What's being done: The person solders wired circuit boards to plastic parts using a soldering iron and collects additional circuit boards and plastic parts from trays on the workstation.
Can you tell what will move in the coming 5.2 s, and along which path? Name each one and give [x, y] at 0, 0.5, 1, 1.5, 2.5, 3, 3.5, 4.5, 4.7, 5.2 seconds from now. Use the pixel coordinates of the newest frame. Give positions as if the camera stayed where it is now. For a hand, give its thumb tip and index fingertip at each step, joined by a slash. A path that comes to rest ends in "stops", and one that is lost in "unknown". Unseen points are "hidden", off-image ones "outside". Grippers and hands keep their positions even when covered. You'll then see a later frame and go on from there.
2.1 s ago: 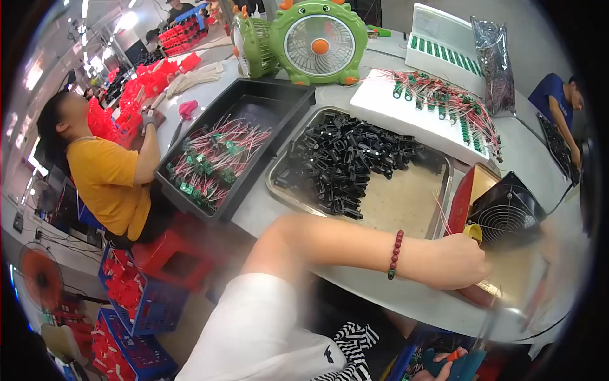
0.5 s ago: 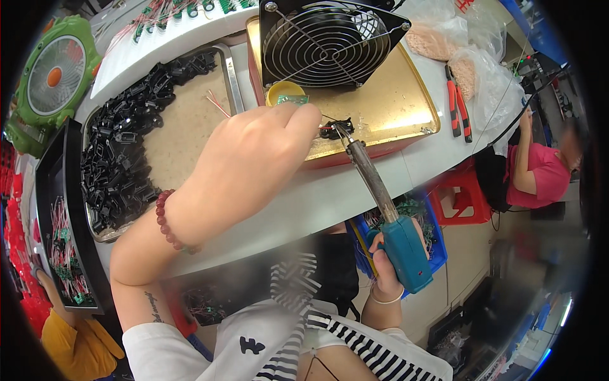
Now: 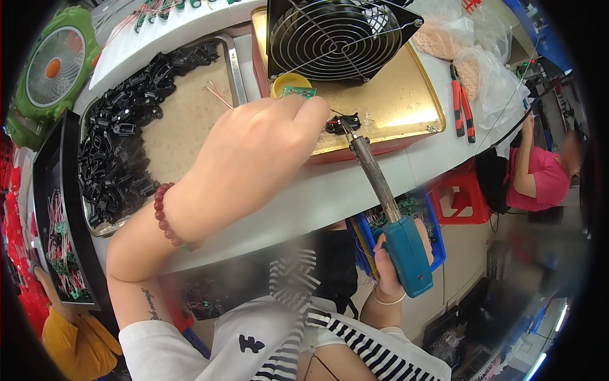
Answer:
teal soldering gun: [399, 229] [401, 227] [401, 226] [413, 227] [423, 216] [428, 213] [421, 203] [429, 203] stops
green wired circuit board: [299, 92] [298, 92] [299, 92] [297, 94] hidden hidden hidden [29, 200] [31, 213] hidden
left hand: [305, 128]/[304, 121] [304, 128]/[303, 122] [305, 128]/[301, 123] [299, 138]/[298, 131] [312, 130]/[305, 118] [309, 140]/[294, 118] [17, 230]/[15, 218] [24, 198]/[23, 194] [25, 214]/[25, 210] [45, 242]/[38, 247]
right hand: [378, 248]/[387, 231] [380, 247]/[388, 231] [379, 246]/[389, 230] [391, 255]/[397, 223] [405, 235]/[413, 215] [403, 228]/[411, 207] [390, 221]/[395, 198] [391, 217]/[391, 189] [388, 216]/[388, 188] [377, 211]/[377, 181]

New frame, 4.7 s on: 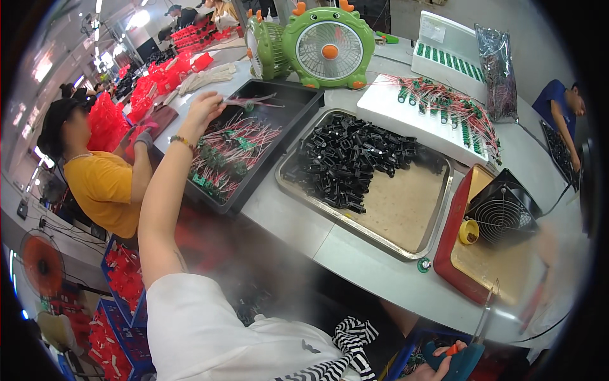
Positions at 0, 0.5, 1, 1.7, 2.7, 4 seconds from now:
teal soldering gun: [471, 349] [471, 350] [464, 355] [464, 358] [459, 364] [461, 364]
black plastic part: hidden hidden hidden [407, 209] hidden [384, 191]
left hand: [217, 94]/[218, 92] [211, 128]/[199, 121] [392, 162]/[394, 151] [401, 197]/[401, 191] [452, 255]/[455, 250] [388, 203]/[401, 193]
right hand: [445, 342]/[459, 325] [443, 333]/[457, 316] [439, 364]/[456, 348] [436, 369]/[452, 353] stops

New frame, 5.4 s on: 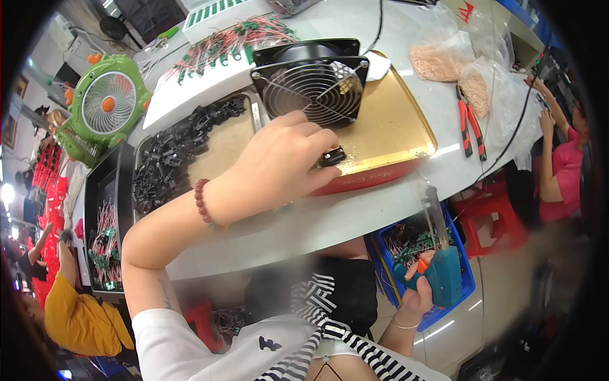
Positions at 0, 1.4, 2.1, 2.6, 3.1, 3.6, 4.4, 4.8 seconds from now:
teal soldering gun: [444, 253] [450, 246] [456, 250] [456, 244] [457, 256] stops
green wired circuit board: hidden hidden [165, 66] [231, 107] [262, 153] [264, 157] [262, 155] [255, 166]
green wired circuit board: hidden hidden [147, 54] [222, 146] [256, 162] [258, 165] hidden hidden
left hand: [324, 164]/[325, 152] [178, 77]/[182, 66] [160, 61]/[163, 62] [225, 128]/[216, 134] [254, 151]/[249, 140] [248, 151]/[248, 143] [266, 170]/[259, 159] [253, 178]/[255, 159]
right hand: [421, 280]/[430, 253] [429, 271]/[435, 248] [431, 273]/[441, 248] [436, 265]/[446, 245] [438, 265]/[442, 251] [435, 259]/[439, 243] [435, 258]/[441, 238] [434, 258]/[441, 237]

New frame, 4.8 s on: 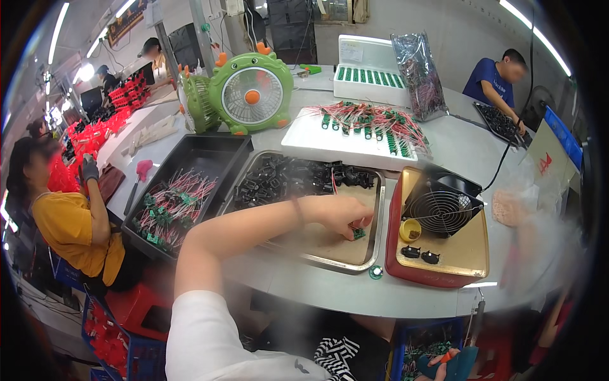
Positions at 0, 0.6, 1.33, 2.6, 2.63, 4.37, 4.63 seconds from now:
teal soldering gun: [467, 352] [468, 353] [469, 353] [463, 359] [463, 359] [438, 335] [438, 336]
green wired circuit board: [359, 232] [366, 236] [377, 209] [406, 230] [405, 231] [390, 230] [391, 229]
left hand: [352, 241]/[361, 228] [360, 248]/[357, 234] [387, 223]/[384, 230] [411, 245]/[410, 247] [409, 246]/[409, 247] [392, 232]/[390, 228] [396, 233]/[394, 229]
right hand: [450, 352]/[461, 338] [450, 352]/[462, 337] [448, 346]/[460, 329] [436, 373]/[450, 358] [435, 373]/[450, 358] [415, 348]/[427, 333] [414, 349]/[424, 334]

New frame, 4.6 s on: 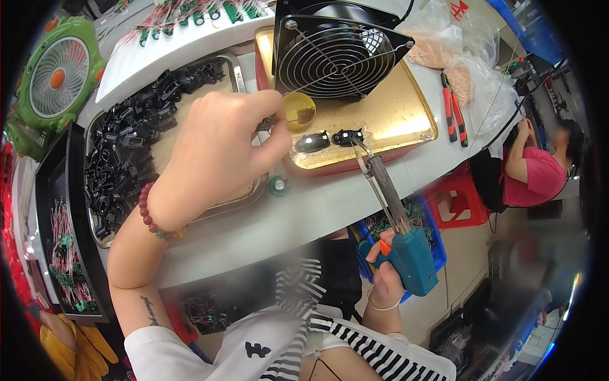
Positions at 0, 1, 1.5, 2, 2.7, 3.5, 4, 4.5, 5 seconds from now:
teal soldering gun: [407, 236] [410, 238] [396, 238] [389, 234] [386, 232] [387, 232] [387, 231] [387, 231] [397, 235]
green wired circuit board: [265, 124] [260, 119] [267, 133] [268, 136] [269, 136] [270, 137] [273, 137] [273, 137] hidden
left hand: [275, 126]/[271, 122] [283, 120]/[276, 117] [288, 138]/[273, 145] [290, 142]/[275, 144] stops
right hand: [386, 267]/[388, 235] [388, 267]/[389, 235] [374, 261]/[374, 244] [366, 257]/[368, 244] [362, 254]/[367, 241] [363, 255]/[366, 244] [365, 253]/[366, 244] [364, 255]/[367, 246] [375, 258]/[372, 246]

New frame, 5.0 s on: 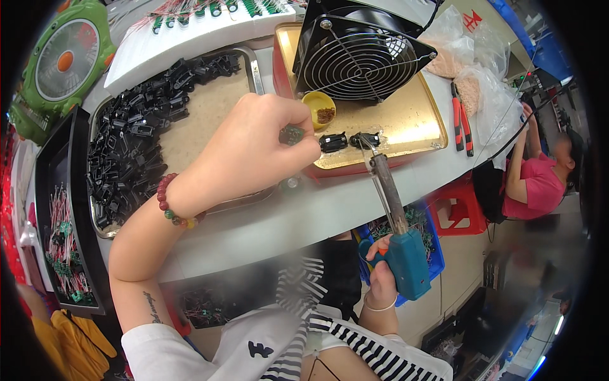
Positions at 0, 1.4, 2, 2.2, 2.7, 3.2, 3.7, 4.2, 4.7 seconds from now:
teal soldering gun: [403, 239] [412, 239] [400, 242] [393, 240] [389, 238] [390, 237] [396, 242] [392, 237] [391, 236]
right hand: [382, 261]/[379, 248] [390, 265]/[392, 238] [378, 263]/[378, 250] [372, 260]/[376, 245] [368, 258]/[376, 242] [369, 258]/[378, 241] [373, 263]/[378, 246] [369, 258]/[377, 243] [370, 257]/[376, 245]

